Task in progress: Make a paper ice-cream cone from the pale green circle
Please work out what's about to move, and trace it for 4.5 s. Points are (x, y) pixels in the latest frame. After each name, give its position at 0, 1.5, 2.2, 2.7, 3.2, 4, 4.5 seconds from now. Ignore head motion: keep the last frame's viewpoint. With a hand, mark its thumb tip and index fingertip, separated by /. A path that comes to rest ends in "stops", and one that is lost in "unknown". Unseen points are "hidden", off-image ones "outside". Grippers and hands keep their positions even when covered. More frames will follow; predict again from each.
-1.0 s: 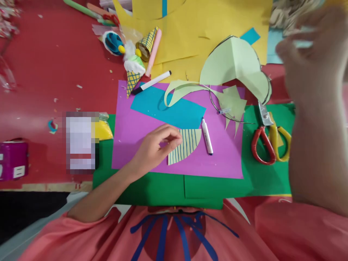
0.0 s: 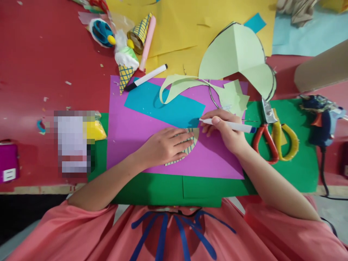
white marker with blue end: (228, 125) (222, 129) (221, 130) (220, 130) (218, 133) (224, 126) (223, 127)
right hand: (213, 117)/(203, 120) (199, 124)/(207, 132) (200, 126)/(210, 135) (200, 129)/(210, 138) (198, 134)/(211, 141) (203, 123)/(210, 132) (203, 124)/(210, 134)

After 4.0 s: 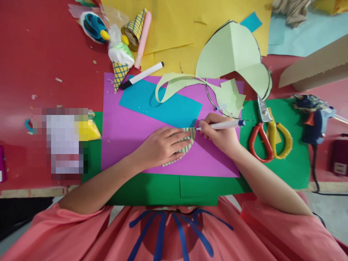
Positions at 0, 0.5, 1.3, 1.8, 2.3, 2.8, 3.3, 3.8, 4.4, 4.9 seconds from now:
pale green striped paper quarter-circle: (178, 143) (178, 143) (178, 144) (178, 144) (177, 131) (183, 141) (182, 139) stops
white marker with blue end: (221, 125) (220, 126) (234, 117) (226, 132) (218, 141) (236, 127) (219, 128) stops
left hand: (182, 151)/(191, 142) (182, 151)/(190, 142) (178, 144)/(188, 138) (185, 168)/(198, 149) (171, 138)/(185, 130) (181, 155)/(192, 146) (180, 152)/(191, 138) stops
right hand: (200, 122)/(206, 131) (200, 123)/(207, 133) (223, 111)/(217, 103) (207, 124)/(202, 113) (198, 135)/(192, 126) (227, 112)/(215, 124) (202, 122)/(204, 128) (201, 121)/(203, 128) (200, 123)/(204, 130) (200, 125)/(204, 132)

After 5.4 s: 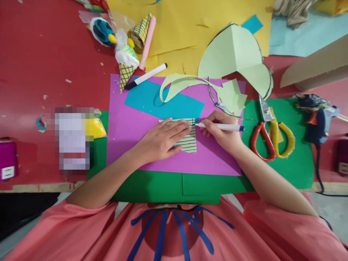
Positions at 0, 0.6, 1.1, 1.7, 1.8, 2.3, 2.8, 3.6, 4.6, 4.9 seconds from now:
white marker with blue end: (220, 127) (219, 127) (220, 129) (222, 129) (220, 130) (218, 131) (219, 131) (219, 133) (218, 137) (217, 138)
right hand: (203, 121)/(206, 128) (202, 123)/(205, 129) (202, 124)/(206, 131) (204, 125)/(208, 132) (203, 124)/(206, 132) (200, 127)/(204, 134) (202, 129)/(206, 135) (201, 130)/(206, 138) (201, 135)/(207, 144) (200, 137)/(207, 145)

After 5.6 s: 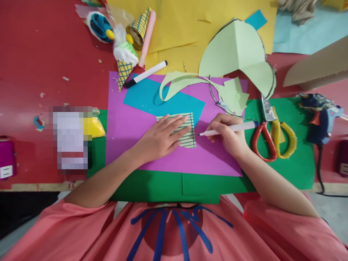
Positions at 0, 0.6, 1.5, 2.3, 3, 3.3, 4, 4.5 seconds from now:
pale green striped paper quarter-circle: (181, 128) (187, 138) (187, 138) (186, 136) (186, 136) (185, 133) stops
white marker with blue end: (229, 129) (222, 126) (222, 127) (222, 128) (223, 129) (221, 129) (224, 128) (219, 131)
left hand: (179, 141)/(191, 128) (184, 151)/(195, 140) (186, 151)/(195, 137) (185, 150)/(195, 132) (185, 149)/(194, 133) (183, 145)/(192, 129) stops
right hand: (210, 123)/(211, 131) (205, 120)/(206, 126) (206, 122)/(208, 128) (205, 122)/(208, 129) (206, 125)/(209, 131) (203, 124)/(205, 130) (205, 123)/(207, 130) (200, 126)/(203, 132)

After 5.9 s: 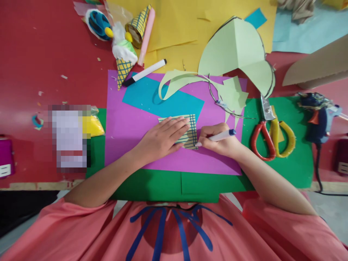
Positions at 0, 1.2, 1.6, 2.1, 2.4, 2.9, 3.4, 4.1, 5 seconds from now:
pale green striped paper quarter-circle: (183, 130) (188, 137) (188, 137) (188, 137) (188, 137) (186, 134) (185, 131) stops
white marker with blue end: (216, 138) (222, 126) (220, 126) (220, 127) (219, 127) (220, 128) (216, 128) (217, 131) (226, 129)
left hand: (183, 144)/(190, 127) (183, 149)/(195, 135) (183, 147)/(194, 135) (184, 148)/(192, 132) (184, 147)/(192, 132) (183, 144)/(190, 129) (182, 142)/(189, 127) stops
right hand: (201, 139)/(206, 145) (205, 119)/(205, 124) (203, 120)/(204, 125) (203, 122)/(206, 128) (203, 123)/(206, 129) (203, 123)/(206, 130) (200, 123)/(203, 128) (200, 127)/(205, 135) (211, 119)/(205, 129)

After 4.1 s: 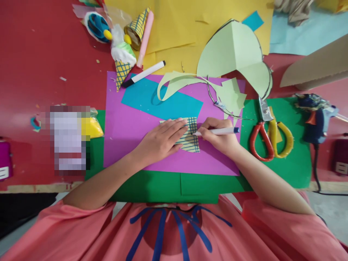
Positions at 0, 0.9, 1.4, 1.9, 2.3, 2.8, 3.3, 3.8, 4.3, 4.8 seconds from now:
pale green striped paper quarter-circle: (184, 133) (184, 131) (181, 126) (181, 126) (181, 126) (181, 126) (181, 126) (188, 137) stops
white marker with blue end: (216, 132) (224, 130) (218, 131) (214, 132) (215, 133) (215, 135) (224, 128) (221, 126) (217, 125) (217, 126)
left hand: (180, 144)/(189, 128) (180, 142)/(188, 127) (179, 137)/(186, 127) (178, 137)/(188, 131) (178, 137)/(188, 131) (178, 138)/(188, 131) (177, 139)/(188, 131) (184, 150)/(194, 145) (183, 149)/(193, 142) (184, 149)/(193, 142)
right hand: (199, 128)/(204, 136) (209, 121)/(204, 130) (196, 128)/(201, 132) (195, 128)/(201, 135) (196, 131)/(203, 139) (197, 135)/(207, 143) (202, 127)/(207, 135) (200, 120)/(203, 125) stops

